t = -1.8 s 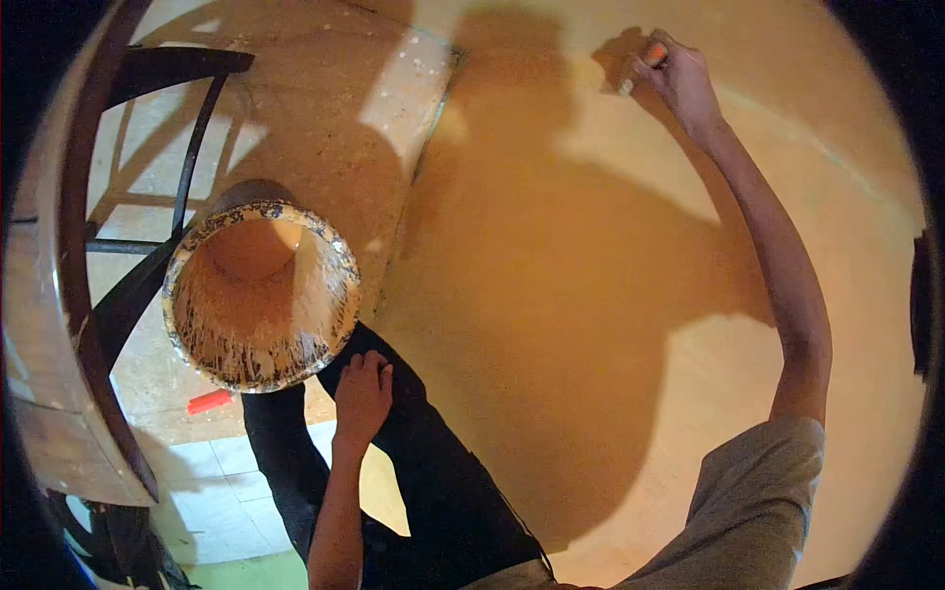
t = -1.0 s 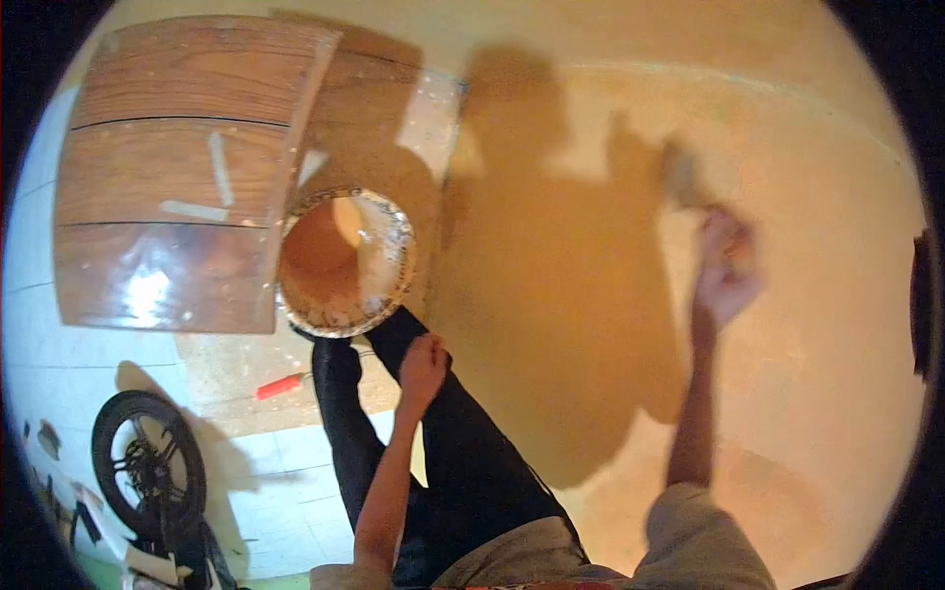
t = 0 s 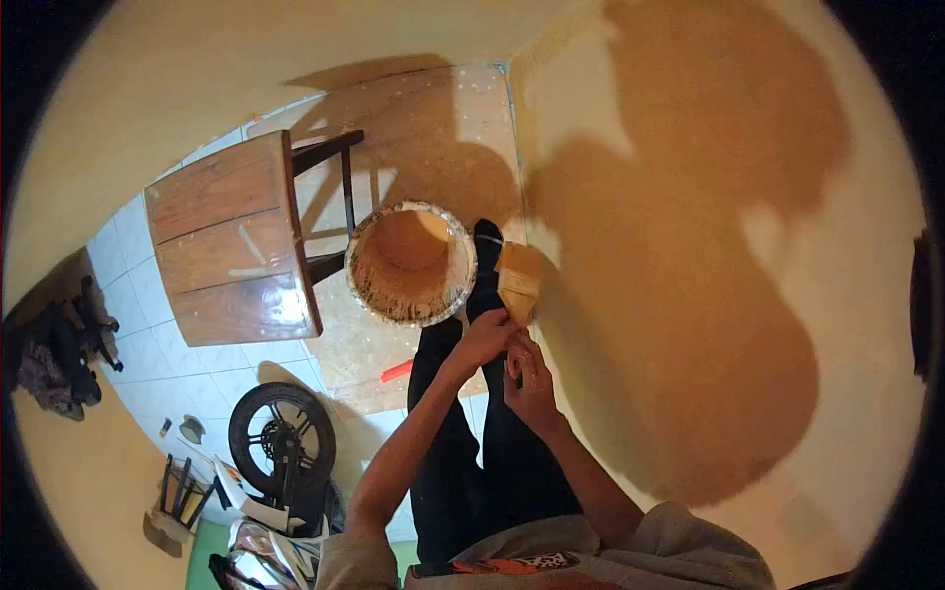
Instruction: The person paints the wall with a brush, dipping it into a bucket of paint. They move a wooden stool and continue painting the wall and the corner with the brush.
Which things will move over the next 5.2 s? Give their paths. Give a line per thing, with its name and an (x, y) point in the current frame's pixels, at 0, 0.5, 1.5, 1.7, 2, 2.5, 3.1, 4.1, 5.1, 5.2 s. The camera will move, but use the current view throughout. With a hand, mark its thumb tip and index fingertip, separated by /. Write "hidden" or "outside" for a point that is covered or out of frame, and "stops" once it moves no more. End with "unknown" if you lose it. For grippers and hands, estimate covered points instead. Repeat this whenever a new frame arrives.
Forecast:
wide paint brush: (517, 295) (499, 159) (504, 87) (520, 94) (493, 98) (500, 64) (503, 90) (525, 82) stops
left hand: (520, 320)/(524, 323) (499, 177)/(493, 185) (500, 98)/(494, 104) (515, 104)/(508, 107) (491, 110)/(486, 114) (491, 73)/(492, 83) (494, 96)/(489, 102) (507, 79)/(496, 83) (502, 90)/(503, 103) (507, 93)/(513, 104)
right hand: (508, 365)/(509, 345) (519, 341)/(541, 316) (527, 293)/(545, 282) (527, 293)/(544, 282) (523, 289)/(540, 278) stops

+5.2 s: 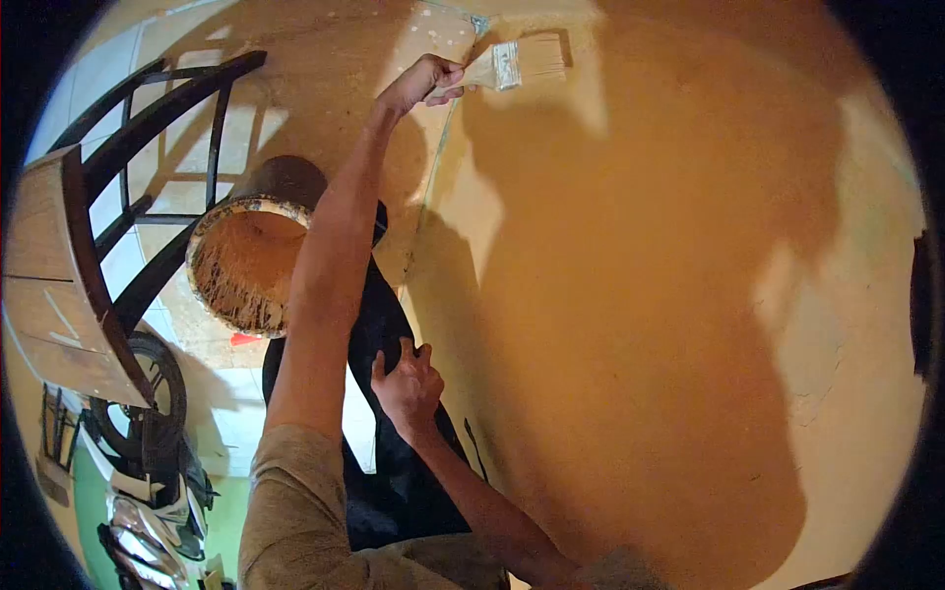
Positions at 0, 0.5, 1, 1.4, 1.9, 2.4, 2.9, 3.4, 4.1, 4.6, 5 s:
wide paint brush: (502, 66) (488, 80) (526, 103) (482, 98) (502, 98) (510, 43) (499, 49) (530, 39) (513, 21) (474, 44) (546, 33)
left hand: (465, 77)/(465, 94) (473, 83)/(463, 85) (487, 91)/(482, 99) (475, 92)/(447, 94) (469, 94)/(445, 100) (490, 34)/(479, 37) (465, 39)/(456, 52) (476, 39)/(480, 43) (464, 10)/(455, 11) (479, 25)/(446, 34) (493, 33)/(507, 31)

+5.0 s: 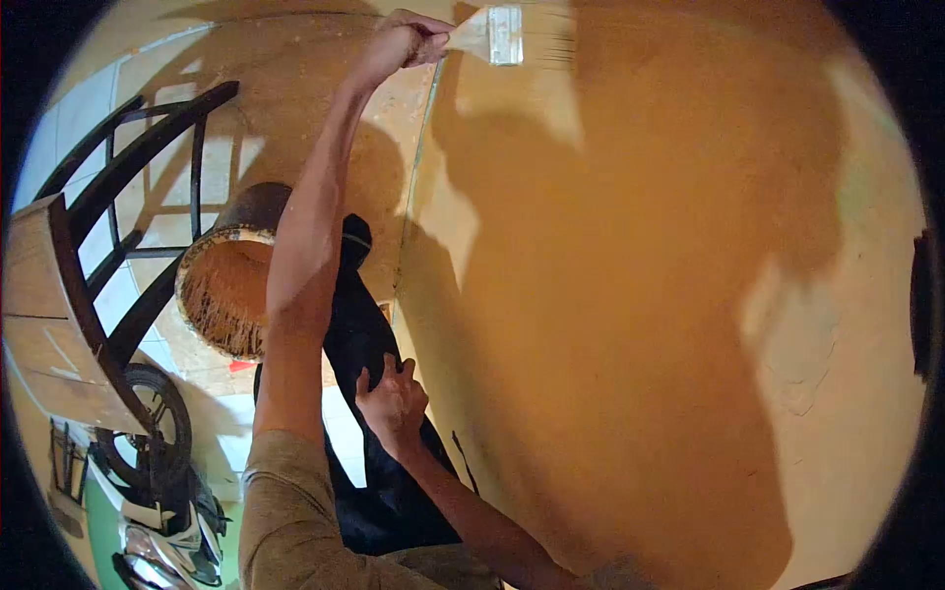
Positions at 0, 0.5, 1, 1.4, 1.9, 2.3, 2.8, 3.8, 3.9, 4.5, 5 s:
wide paint brush: (499, 35) (487, 81) (432, 138) (584, 119) (521, 105) (576, 73) (448, 147) (495, 130) (545, 131) (486, 122) hidden
left hand: (445, 43)/(460, 39) (472, 75)/(438, 75) (425, 126)/(393, 134) (541, 122)/(506, 95) (490, 97)/(477, 82) (522, 91)/(474, 91) (445, 143)/(402, 145) (485, 128)/(443, 125) (526, 131)/(476, 112) (482, 121)/(436, 128) unknown
right hand: (371, 372)/(393, 358) (370, 385)/(391, 376) (370, 402)/(391, 391) (371, 409)/(392, 399) (365, 411)/(387, 404) (364, 412)/(386, 405) (367, 411)/(387, 406) (374, 410)/(393, 404) (375, 411)/(394, 404) (377, 403)/(397, 396) (382, 395)/(402, 384)

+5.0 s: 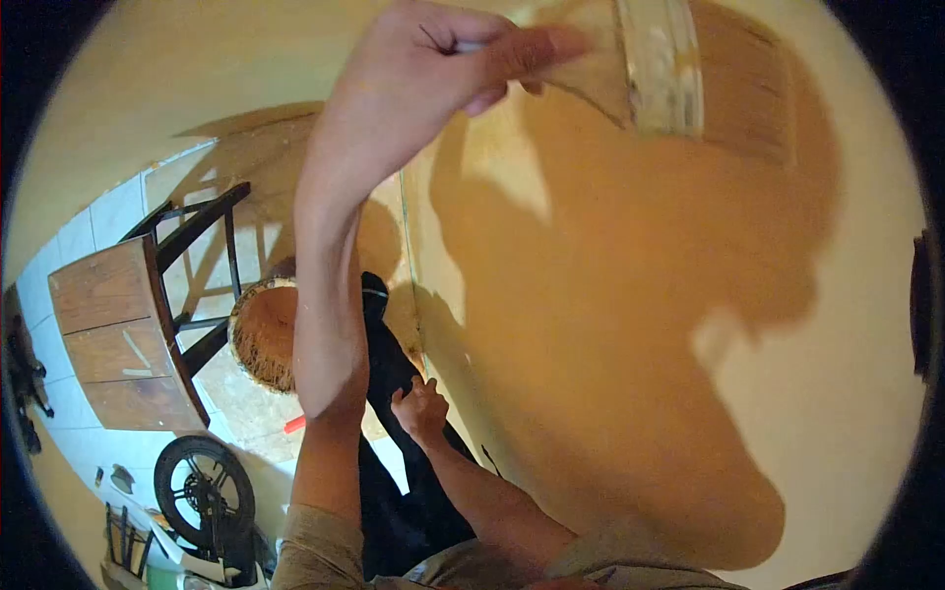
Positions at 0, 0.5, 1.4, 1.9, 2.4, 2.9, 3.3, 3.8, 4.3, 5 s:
wide paint brush: (650, 66) (414, 157) (396, 138) (449, 108) (433, 97) (450, 76) (464, 79) (438, 120) (488, 60) (535, 102)
left hand: (556, 46)/(532, 86) (401, 151)/(371, 164) (388, 136)/(368, 147) (422, 103)/(417, 118) (422, 98)/(391, 106) (430, 85)/(417, 107) (445, 79)/(409, 90) (422, 123)/(407, 142) (454, 70)/(430, 105) (510, 100)/(452, 100)
right hand: (404, 392)/(420, 382) (401, 396)/(417, 387) (404, 384)/(419, 378) (399, 375)/(415, 367) (400, 377)/(416, 371) (400, 382)/(415, 374) (396, 393)/(411, 385) (395, 406)/(411, 399) (394, 410)/(410, 404) (395, 416)/(410, 409)

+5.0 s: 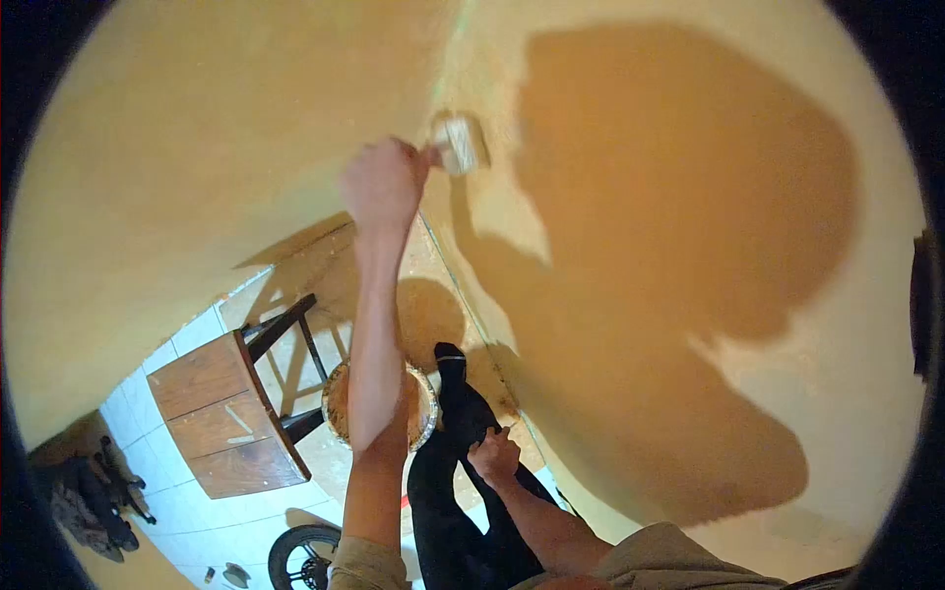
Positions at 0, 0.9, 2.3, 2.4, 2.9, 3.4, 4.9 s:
wide paint brush: (456, 146) (407, 468) (232, 583) outside outside (334, 551) (378, 380)
left hand: (438, 153)/(407, 171) (395, 501)/(400, 508) outside outside outside (230, 568)/(238, 547) (258, 407)/(263, 377)
right hand: (481, 445)/(494, 437) (483, 499)/(491, 480) outside outside outside (299, 569)/(295, 569) (380, 384)/(382, 387)

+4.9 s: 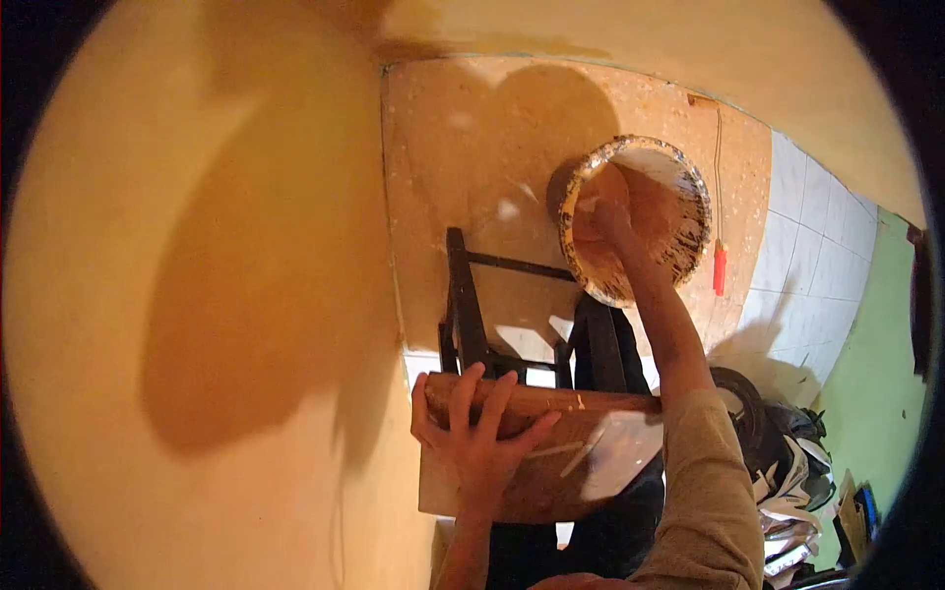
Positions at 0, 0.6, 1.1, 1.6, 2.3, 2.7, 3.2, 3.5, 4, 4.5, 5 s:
wide paint brush: (589, 208) (622, 224) (631, 231) (628, 238) (639, 249) (643, 236) (682, 227) (697, 225) (659, 221) (658, 219) (699, 247)
paint roller with red handle: (718, 192) (718, 192) (718, 192) (718, 192) (718, 192) (718, 192) (718, 192) (718, 192) (710, 196) (695, 235) (782, 268)
left hand: (550, 416)/(512, 383) (536, 409)/(510, 387) (528, 411)/(514, 389) (530, 410)/(515, 391) (529, 408)/(518, 389) (635, 332)/(615, 314) (709, 277)/(686, 269) (693, 264)/(685, 266) (659, 253)/(652, 258) (655, 254)/(649, 258) (697, 307)/(688, 297)
right hand: (596, 208)/(600, 209) (628, 239)/(633, 238) (637, 243)/(645, 248) (637, 248)/(639, 253) (651, 273)/(652, 275) (644, 265)/(645, 275) (683, 256)/(672, 268) (778, 221)/(764, 232) (718, 252)/(722, 247) (681, 308)/(688, 301) (715, 304)/(707, 296)

